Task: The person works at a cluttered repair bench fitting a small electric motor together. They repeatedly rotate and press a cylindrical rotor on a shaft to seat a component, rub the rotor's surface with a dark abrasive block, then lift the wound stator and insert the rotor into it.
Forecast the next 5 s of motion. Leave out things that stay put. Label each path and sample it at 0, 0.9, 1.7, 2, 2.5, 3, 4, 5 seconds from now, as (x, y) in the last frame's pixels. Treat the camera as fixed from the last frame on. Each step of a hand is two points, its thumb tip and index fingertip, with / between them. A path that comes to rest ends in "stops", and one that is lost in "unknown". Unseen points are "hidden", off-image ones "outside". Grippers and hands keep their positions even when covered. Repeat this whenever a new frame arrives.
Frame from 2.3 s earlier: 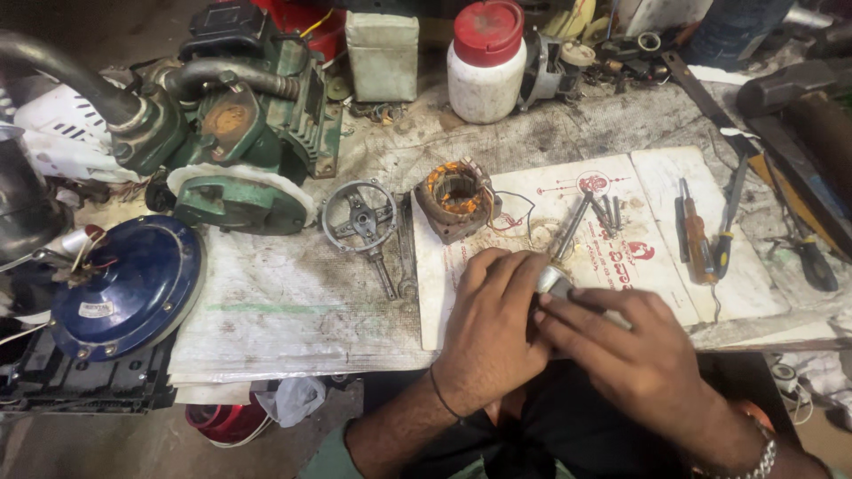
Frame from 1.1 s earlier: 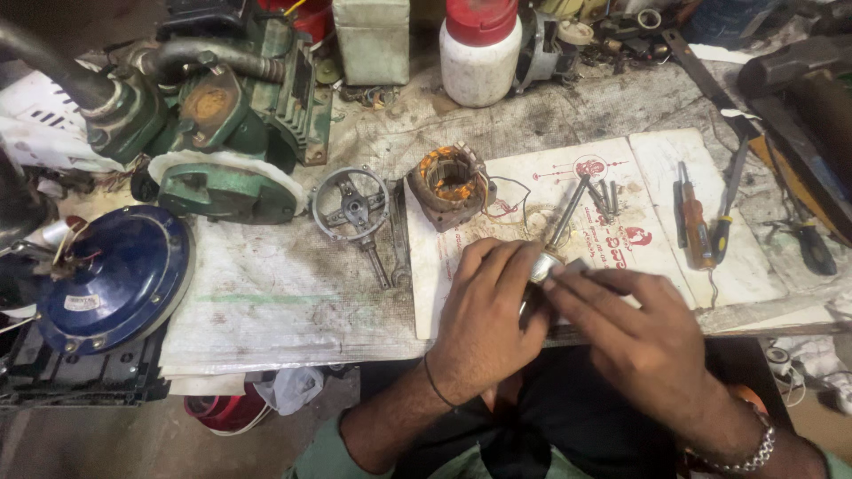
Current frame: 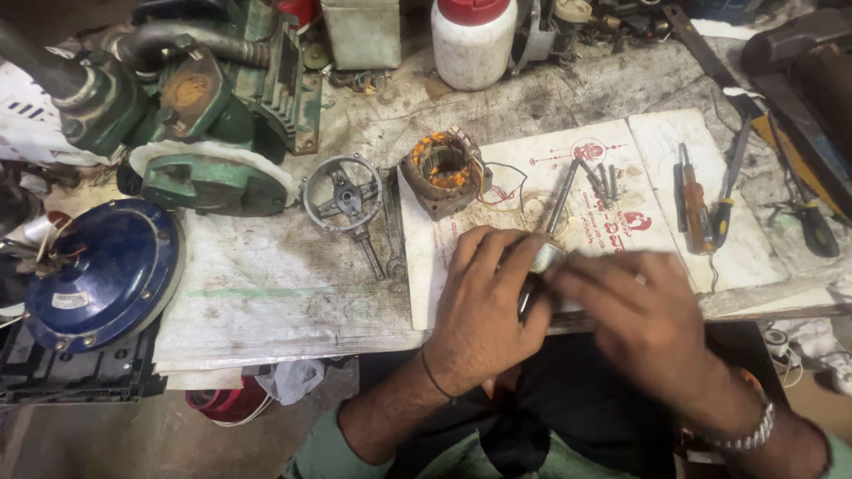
dark gray abrasive pad: (572, 261) (569, 262) (577, 252) (579, 250) (575, 253) (568, 258) (599, 272) (596, 275)
right hand: (595, 296)/(557, 270) (590, 305)/(551, 276) (596, 281)/(562, 265) (594, 282)/(563, 264) (588, 292)/(555, 266) (593, 292)/(555, 273) (595, 297)/(611, 304) (587, 301)/(602, 312)

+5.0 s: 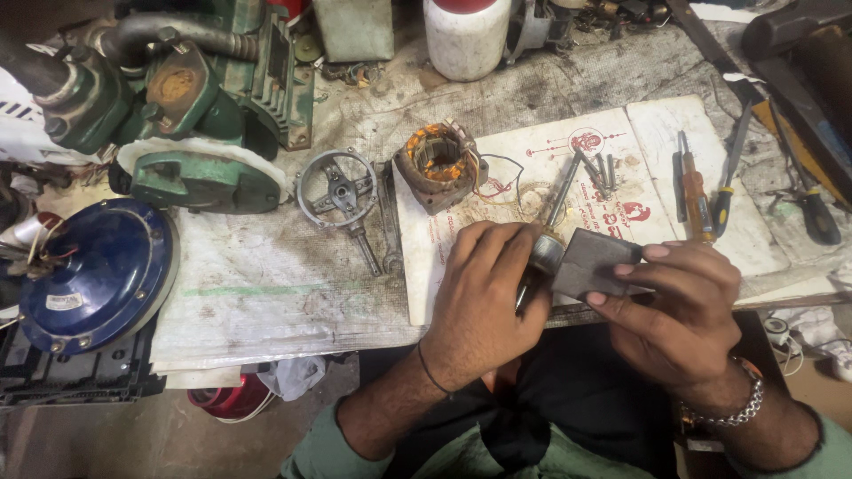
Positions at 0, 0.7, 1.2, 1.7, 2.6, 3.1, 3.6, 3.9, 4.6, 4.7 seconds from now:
dark gray abrasive pad: (595, 266) (596, 263) (594, 264) (584, 264) (579, 239) (581, 242) (582, 247) (587, 229) (593, 234) (585, 244)
right hand: (587, 293)/(601, 303) (592, 289)/(604, 298) (590, 288)/(604, 296) (616, 278)/(632, 261) (575, 284)/(578, 238) (572, 289)/(564, 248) (583, 289)/(569, 257) (585, 274)/(577, 247) (596, 274)/(575, 254) (589, 291)/(567, 273)

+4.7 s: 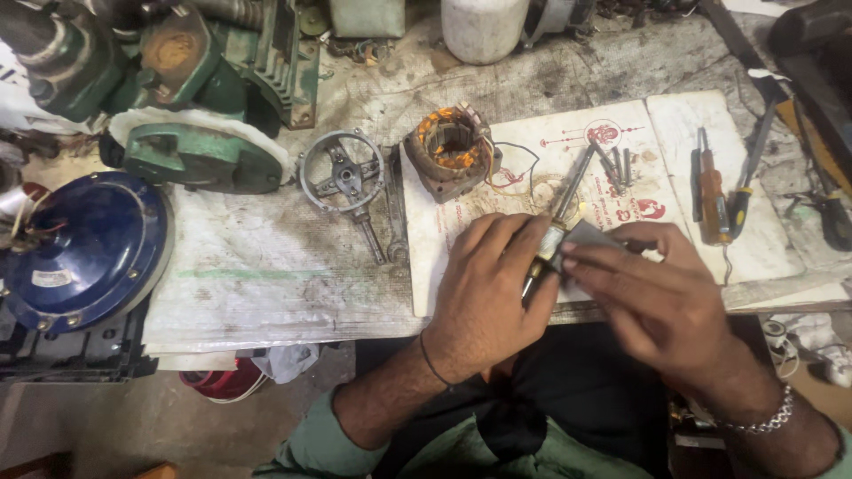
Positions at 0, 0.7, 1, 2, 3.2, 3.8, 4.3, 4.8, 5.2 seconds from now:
dark gray abrasive pad: (590, 239) (592, 244) (602, 224) (594, 242) (594, 229) (605, 228) (602, 236) (594, 236) (592, 239)
right hand: (591, 287)/(570, 268) (595, 291)/(566, 265) (595, 272)/(570, 243) (588, 283)/(563, 262) (599, 267)/(565, 251) (588, 268)/(576, 246) (585, 275)/(569, 252) (593, 277)/(562, 252) (586, 279)/(554, 260)

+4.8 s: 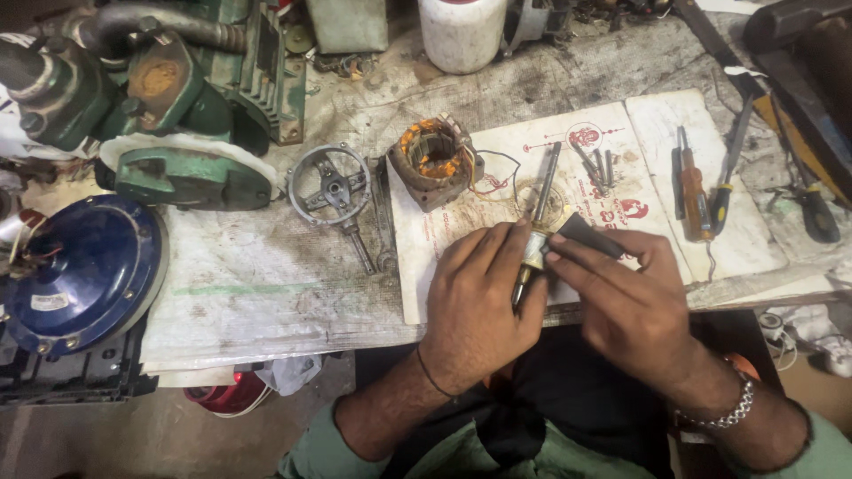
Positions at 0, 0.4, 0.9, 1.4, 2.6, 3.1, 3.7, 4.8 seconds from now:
dark gray abrasive pad: (586, 237) (584, 239) (571, 245) (566, 260) (583, 231) (585, 229) (569, 250) (587, 227)
right hand: (588, 277)/(555, 254) (581, 280)/(547, 262) (566, 296)/(545, 262) (558, 305)/(538, 273) (567, 283)/(549, 247) (571, 272)/(557, 236) (559, 297)/(541, 263) (580, 278)/(557, 243)

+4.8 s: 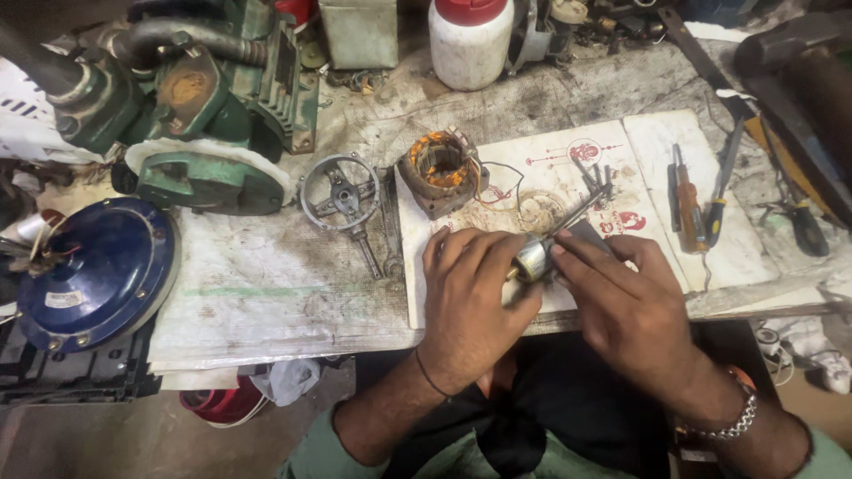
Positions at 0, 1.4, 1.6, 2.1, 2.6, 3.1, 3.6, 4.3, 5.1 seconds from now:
dark gray abrasive pad: (587, 239) (571, 241) (573, 235) (559, 227) (557, 235) (562, 246) (569, 248) (562, 234) (558, 234)
left hand: (534, 286)/(520, 238) (535, 287)/(519, 240) (535, 289)/(512, 234) (529, 284)/(496, 215) (518, 285)/(494, 231) (516, 284)/(491, 232) (520, 283)/(500, 232) (519, 281)/(490, 229) (512, 284)/(497, 231)
right hand: (580, 289)/(557, 254) (574, 295)/(541, 264) (572, 281)/(543, 256) (557, 275)/(533, 240) (557, 292)/(533, 256) (564, 302)/(533, 261) (566, 300)/(536, 261) (559, 292)/(531, 256) (557, 280)/(531, 246)

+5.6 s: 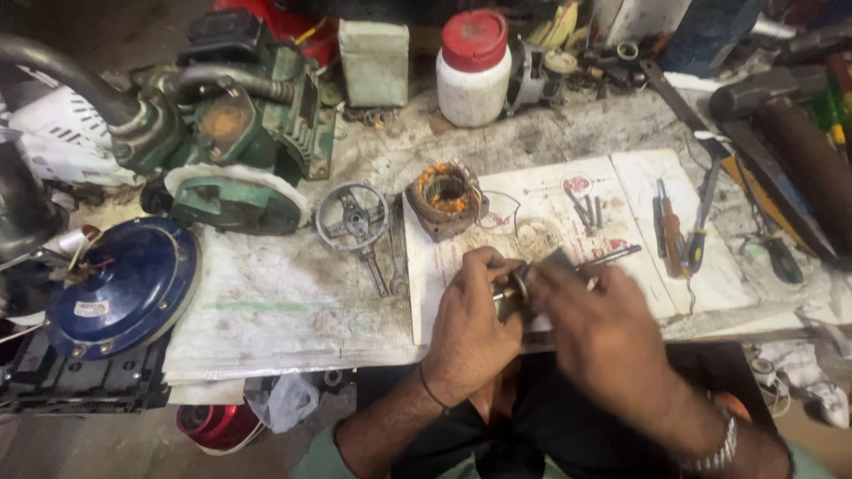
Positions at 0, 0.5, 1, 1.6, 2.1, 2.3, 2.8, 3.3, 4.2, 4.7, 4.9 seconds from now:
metal motor rotor on shaft: (522, 286) (526, 283) (533, 281) (538, 276) (551, 291) (566, 280) (564, 298) (573, 253) (569, 258) stops
dark gray abrasive pad: (556, 265) (548, 270) (703, 183) stops
left hand: (514, 310)/(498, 258) (515, 303)/(498, 253) (535, 307)/(507, 252) (542, 310)/(553, 260) (547, 324)/(546, 261) (538, 311)/(537, 250) (527, 316)/(531, 270) (426, 257)/(376, 188) (459, 266)/(404, 176) (460, 234)/(413, 140) (470, 240)/(417, 155)
right hand: (559, 308)/(534, 275) (557, 314)/(528, 281) (696, 196)/(702, 183) (585, 289)/(572, 255) (609, 289)/(605, 283) (619, 279)/(625, 275) (614, 300)/(620, 283) (626, 260)/(637, 253) (623, 279)/(604, 242) unknown

